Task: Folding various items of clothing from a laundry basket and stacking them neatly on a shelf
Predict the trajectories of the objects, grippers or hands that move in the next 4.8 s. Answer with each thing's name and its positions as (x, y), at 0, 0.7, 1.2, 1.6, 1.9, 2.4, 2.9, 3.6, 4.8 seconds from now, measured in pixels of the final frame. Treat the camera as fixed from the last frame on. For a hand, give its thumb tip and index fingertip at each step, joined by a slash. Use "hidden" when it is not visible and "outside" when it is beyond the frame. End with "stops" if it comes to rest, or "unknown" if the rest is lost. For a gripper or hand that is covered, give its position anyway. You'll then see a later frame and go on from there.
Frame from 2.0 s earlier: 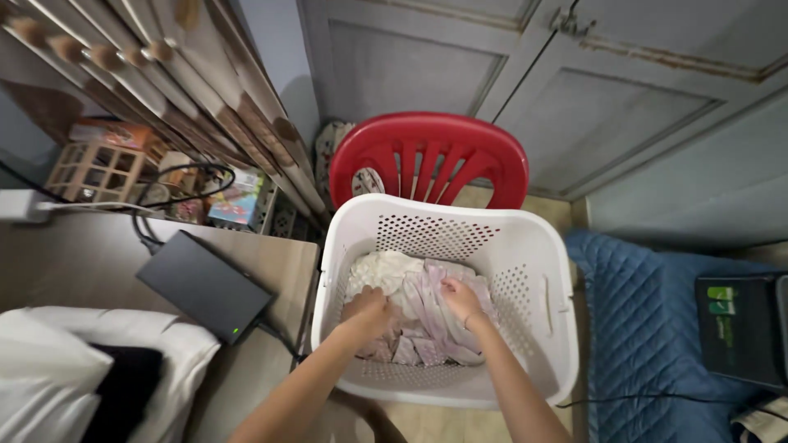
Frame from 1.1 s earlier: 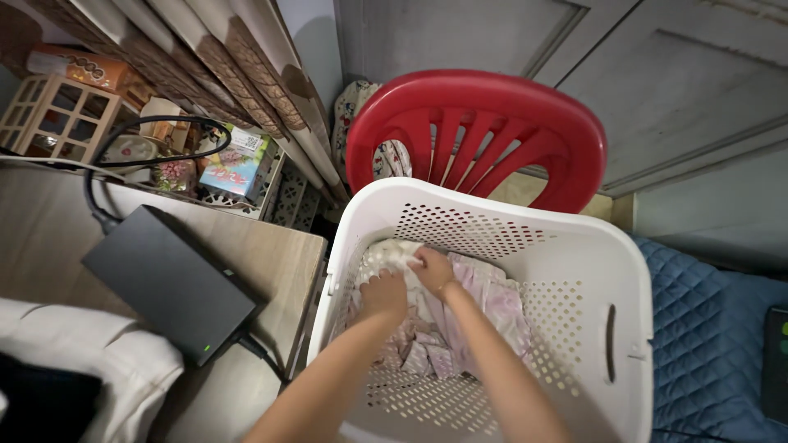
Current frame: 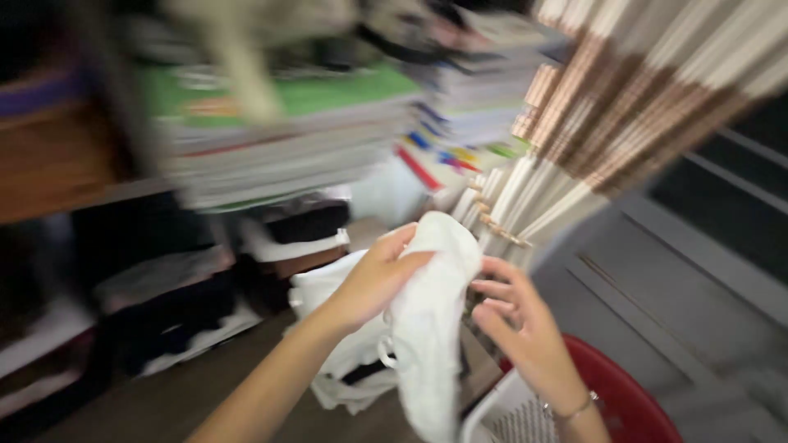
white camisole top: (433, 308) (152, 358) (74, 404) outside outside (71, 428) (57, 438) outside outside
left hand: (432, 255)/(441, 249) (81, 359)/(91, 350) outside outside outside outside outside outside outside/(117, 442)
right hand: (477, 309)/(483, 265) (187, 302)/(182, 275) (176, 340)/(184, 294) (179, 336)/(174, 306) (135, 350)/(125, 318) (198, 310)/(185, 306) (177, 286)/(142, 328) (164, 290)/(116, 357) (222, 407)/(205, 398)

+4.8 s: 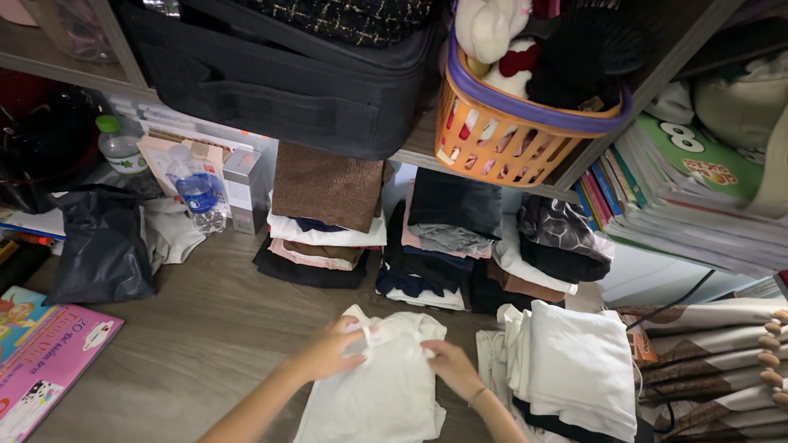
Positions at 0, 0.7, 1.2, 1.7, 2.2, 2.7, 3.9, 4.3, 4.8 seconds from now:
white camisole top: (379, 381) (377, 367) (367, 353) (361, 364) (361, 363) (370, 328) (390, 346) (384, 359) (392, 344)
left hand: (364, 359)/(368, 335) (356, 324)/(353, 303) (333, 290)/(334, 287) (336, 290)/(335, 300) (345, 314)/(340, 299) (350, 287)/(342, 282) (350, 362)/(342, 346) (344, 340)/(330, 304) (362, 318)/(362, 322)
right hand: (431, 363)/(418, 345) (432, 331)/(438, 312) (437, 318)/(437, 311) (436, 311)/(424, 321) (402, 333)/(412, 315) (419, 305)/(427, 306) (438, 363)/(439, 355) (434, 355)/(450, 337) (424, 337)/(418, 331)

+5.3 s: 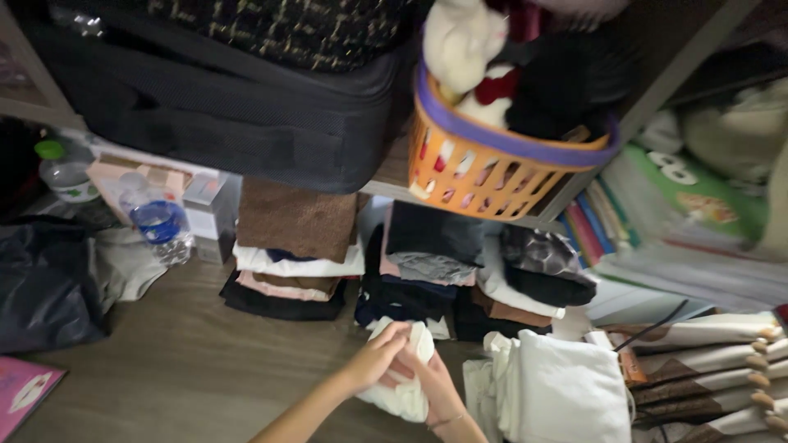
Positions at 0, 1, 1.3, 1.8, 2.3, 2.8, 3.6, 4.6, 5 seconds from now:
white camisole top: (400, 375) (410, 327) (408, 351) (419, 308) (439, 233) (442, 232) (439, 222) (439, 222) hidden
left hand: (402, 336)/(414, 329) (395, 304)/(398, 287) (411, 312)/(420, 305) (414, 263)/(399, 267) (429, 226)/(405, 202) (442, 223)/(429, 212) (408, 254)/(417, 251) outside outside
right hand: (403, 348)/(403, 335) (456, 337)/(441, 325) (477, 339)/(421, 335) (446, 297)/(436, 291) (465, 219)/(468, 208) (455, 214)/(462, 192) (478, 286)/(472, 265) outside outside

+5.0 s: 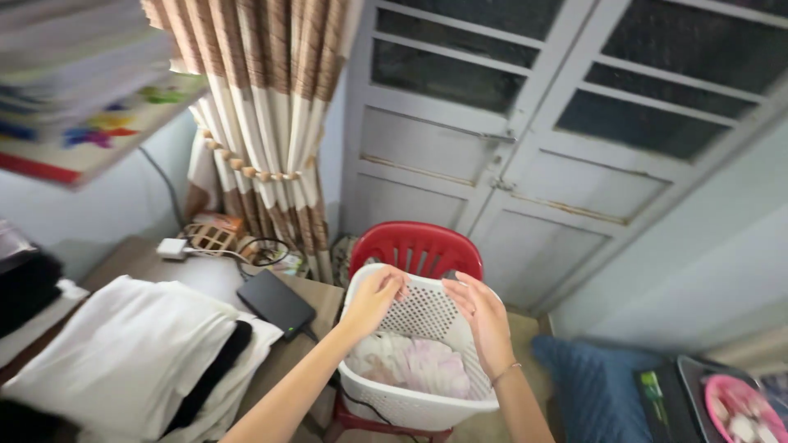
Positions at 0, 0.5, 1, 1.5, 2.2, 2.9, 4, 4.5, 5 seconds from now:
white shorts with green striped waistband: hidden hidden hidden hidden (420, 340) (439, 392) (419, 304) (411, 301) (414, 331)
lilac and white garment: (428, 365) (428, 365) (428, 365) (418, 362) (399, 304) (404, 340) (407, 314) (403, 284) (403, 284)
left hand: (398, 278)/(408, 285) (391, 305)/(396, 310) (382, 319)/(380, 329) (378, 335)/(376, 336) (389, 314)/(390, 296) (386, 326)/(383, 330) (415, 334)/(400, 315) (393, 299)/(386, 290) (402, 306)/(407, 299)
right hand: (468, 285)/(455, 277) (451, 305)/(444, 303) (411, 346)/(414, 348) (420, 364)/(424, 347) (408, 298)/(402, 300) (446, 375)/(448, 362) (393, 291)/(390, 295) (446, 368)/(444, 376) (421, 373)/(421, 371)

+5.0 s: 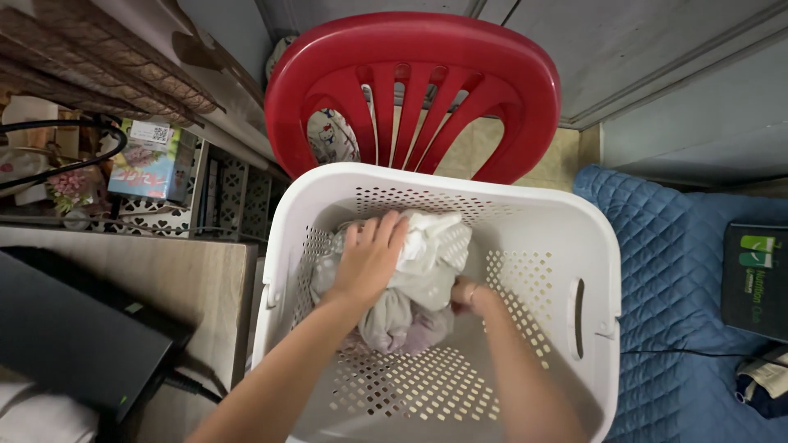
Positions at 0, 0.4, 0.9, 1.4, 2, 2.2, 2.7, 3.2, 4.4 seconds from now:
white shorts with green striped waistband: (421, 256) (389, 234) (391, 234) (392, 235) (449, 261) (440, 253) (434, 250) (436, 265) (455, 332)
lilac and white garment: (400, 322) (400, 322) (400, 322) (400, 322) (397, 332) (407, 315) (405, 317) (381, 253) hidden
left hand: (395, 239)/(404, 222) (423, 323)/(439, 247) (382, 253)/(373, 221) (362, 240)/(346, 223) (425, 282)/(399, 256) (429, 320)/(382, 276) (408, 296)/(385, 289) (355, 250)/(335, 256) (401, 246)/(405, 241)
right hand: (434, 293)/(432, 280) (429, 265)/(428, 261) (429, 258)/(437, 240) (402, 240)/(436, 220) (459, 256)/(473, 252) (433, 287)/(447, 257) (431, 267)/(440, 246) (411, 287)/(438, 263) (523, 276)/(515, 271)

